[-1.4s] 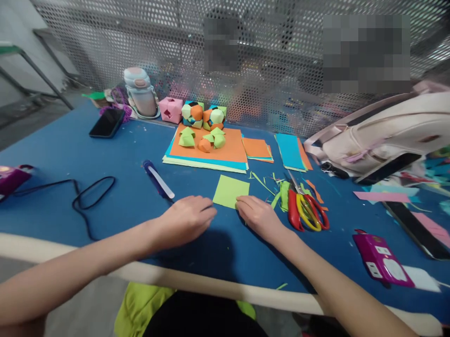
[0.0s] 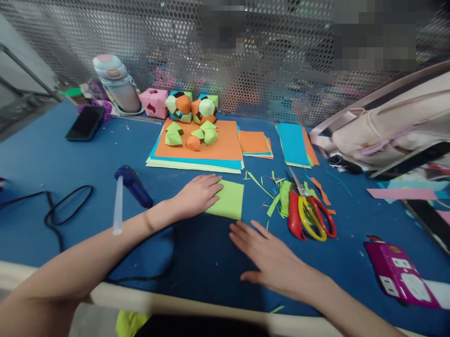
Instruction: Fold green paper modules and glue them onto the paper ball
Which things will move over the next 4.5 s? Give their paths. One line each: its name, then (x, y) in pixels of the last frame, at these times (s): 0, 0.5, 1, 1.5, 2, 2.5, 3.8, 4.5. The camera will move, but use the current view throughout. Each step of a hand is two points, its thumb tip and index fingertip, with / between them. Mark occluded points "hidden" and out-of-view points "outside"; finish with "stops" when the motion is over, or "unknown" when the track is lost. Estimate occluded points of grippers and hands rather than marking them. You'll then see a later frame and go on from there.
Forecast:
green paper square: (227, 199) (225, 197) (229, 197) (212, 205) (219, 208) (221, 205) (211, 221) (207, 223)
folded green paper module: (210, 134) (210, 134) (210, 134) (210, 134) (210, 134) (210, 134) (204, 134) (199, 138)
green paper scraps: (278, 198) (285, 189) (286, 186) (285, 183) (279, 198) stops
left hand: (218, 196)/(223, 188) (215, 193)/(222, 179) (215, 192)/(222, 190) (202, 198)/(205, 193) (207, 200)/(211, 196) (215, 210)/(220, 190) (200, 213)/(204, 212) (200, 213)/(195, 215)
right hand: (238, 282)/(226, 240) (241, 194)/(236, 181) (248, 198)/(245, 184) (244, 205)/(254, 186) (242, 206)/(240, 201) (235, 208)/(237, 215) (206, 143)/(194, 137) (203, 144)/(185, 130)

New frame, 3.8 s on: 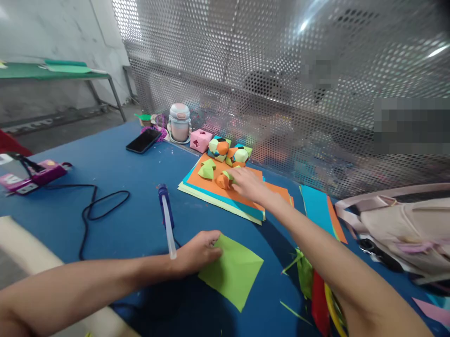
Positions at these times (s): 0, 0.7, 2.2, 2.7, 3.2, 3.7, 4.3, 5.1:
green paper square: (233, 270) (231, 271) (231, 269) (232, 260) (238, 245) (230, 233) (231, 234) (232, 249)
left hand: (219, 254)/(223, 254) (219, 254)/(215, 254) (217, 253)/(219, 254) (225, 248)/(229, 242) (217, 215)/(215, 227) (220, 235)/(221, 224) (219, 238)/(220, 225) (225, 254)/(227, 230)
right hand: (237, 183)/(227, 175) (232, 182)/(220, 167) unknown

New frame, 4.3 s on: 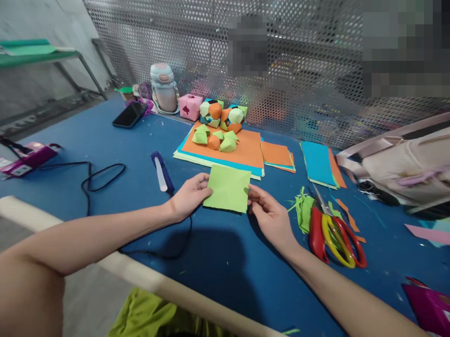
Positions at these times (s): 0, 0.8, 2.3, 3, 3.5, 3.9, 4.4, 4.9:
green paper square: (229, 188) (230, 199) (229, 198) (225, 208) (235, 209) (227, 209) (225, 214) (228, 215)
left hand: (216, 192)/(218, 181) (223, 203)/(224, 185) (219, 193)/(225, 182) (215, 186)/(223, 187) (215, 189)/(215, 187) (214, 183)/(218, 183) (222, 190)/(218, 188) (218, 185)/(219, 191)
right hand: (252, 203)/(245, 189) (242, 218)/(232, 213) (259, 216)/(247, 203) (245, 216)/(234, 210) (248, 211)/(239, 208) (251, 217)/(233, 213) (248, 218)/(234, 209) (237, 210)/(238, 220)

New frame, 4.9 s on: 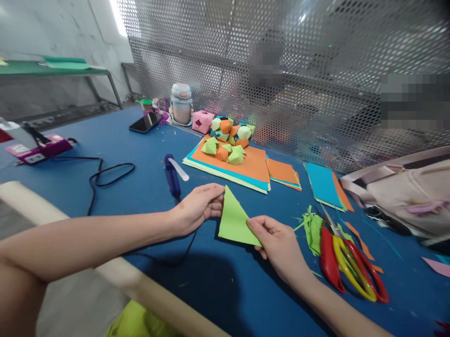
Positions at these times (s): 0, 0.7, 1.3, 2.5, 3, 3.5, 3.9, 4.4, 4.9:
green paper square: (236, 223) (235, 222) (238, 229) (260, 220) (238, 216) (244, 217) stops
red and yellow scissors: (349, 258) (349, 258) (349, 258) (349, 258) (349, 258) (352, 255) (354, 253) (335, 296) (325, 286)
left hand: (228, 191)/(229, 197) (232, 216)/(228, 218) (237, 214)/(233, 220) (231, 190)/(234, 190) (247, 218)/(239, 218) (245, 217)/(237, 220) (247, 218)/(241, 221) (246, 215)/(239, 217) (247, 218)/(239, 221)
right hand: (246, 218)/(245, 230) (250, 217)/(252, 220) (244, 221)/(243, 225) (267, 203)/(266, 209) (257, 231)/(263, 242) unknown

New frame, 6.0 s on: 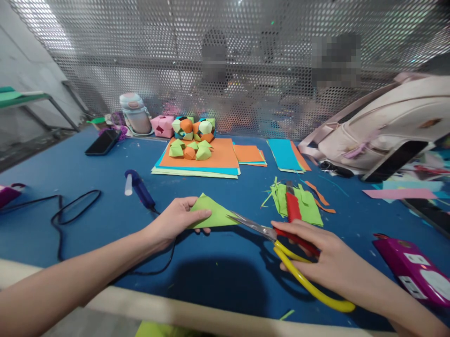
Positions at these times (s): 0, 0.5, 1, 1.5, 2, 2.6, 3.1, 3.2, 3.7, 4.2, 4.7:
green paper square: (213, 213) (213, 214) (213, 214) (215, 214) (217, 218) (225, 213) (228, 203) (224, 207) (219, 200) (228, 212) (221, 232)
red and yellow scissors: (287, 242) (285, 242) (286, 243) (305, 218) (305, 205) (308, 220) stops
left hand: (216, 211)/(212, 216) (216, 211)/(213, 216) (216, 211)/(214, 216) (215, 211)/(213, 215) (220, 216)/(217, 220) (211, 210)/(206, 214) (212, 206)/(212, 206) (214, 209)/(218, 209) (205, 199)/(204, 202) (210, 203)/(218, 206) (209, 221)/(215, 212)
right hand: (282, 258)/(272, 226) (277, 257)/(269, 225) (279, 259)/(269, 229) (302, 226)/(295, 206) (305, 213)/(299, 203) (235, 211)/(237, 219) (241, 204)/(243, 209) (233, 211)/(237, 210) (245, 215)/(247, 210) (240, 206)/(231, 196) (226, 233)/(224, 220)

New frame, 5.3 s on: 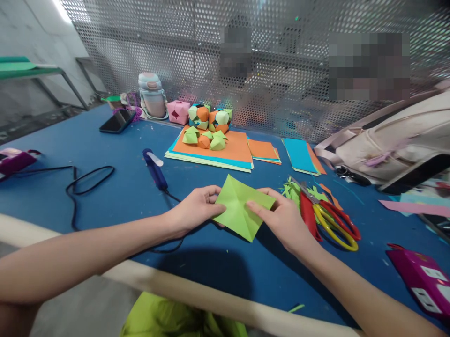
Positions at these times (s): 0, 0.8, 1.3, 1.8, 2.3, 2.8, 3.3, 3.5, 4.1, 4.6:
green paper square: (241, 207) (244, 213) (245, 207) (242, 200) (243, 199) (247, 195) (249, 193) (243, 199) (249, 193) (244, 199)
left hand: (231, 209)/(231, 199) (217, 206)/(230, 202) (228, 201)/(229, 200) (230, 201)/(226, 190) (229, 200)/(226, 194) (215, 192)/(218, 188) (221, 180)/(222, 191) (238, 202)/(232, 191) (212, 180)/(213, 188) (225, 187)/(220, 198)
right hand: (248, 201)/(250, 200) (254, 206)/(252, 205) (260, 198)/(253, 188) (245, 202)/(244, 203) (246, 200)/(251, 206) (251, 199)/(253, 202) (254, 195)/(259, 204) (247, 202)/(248, 203) (253, 195)/(259, 203) (246, 201)/(252, 209)

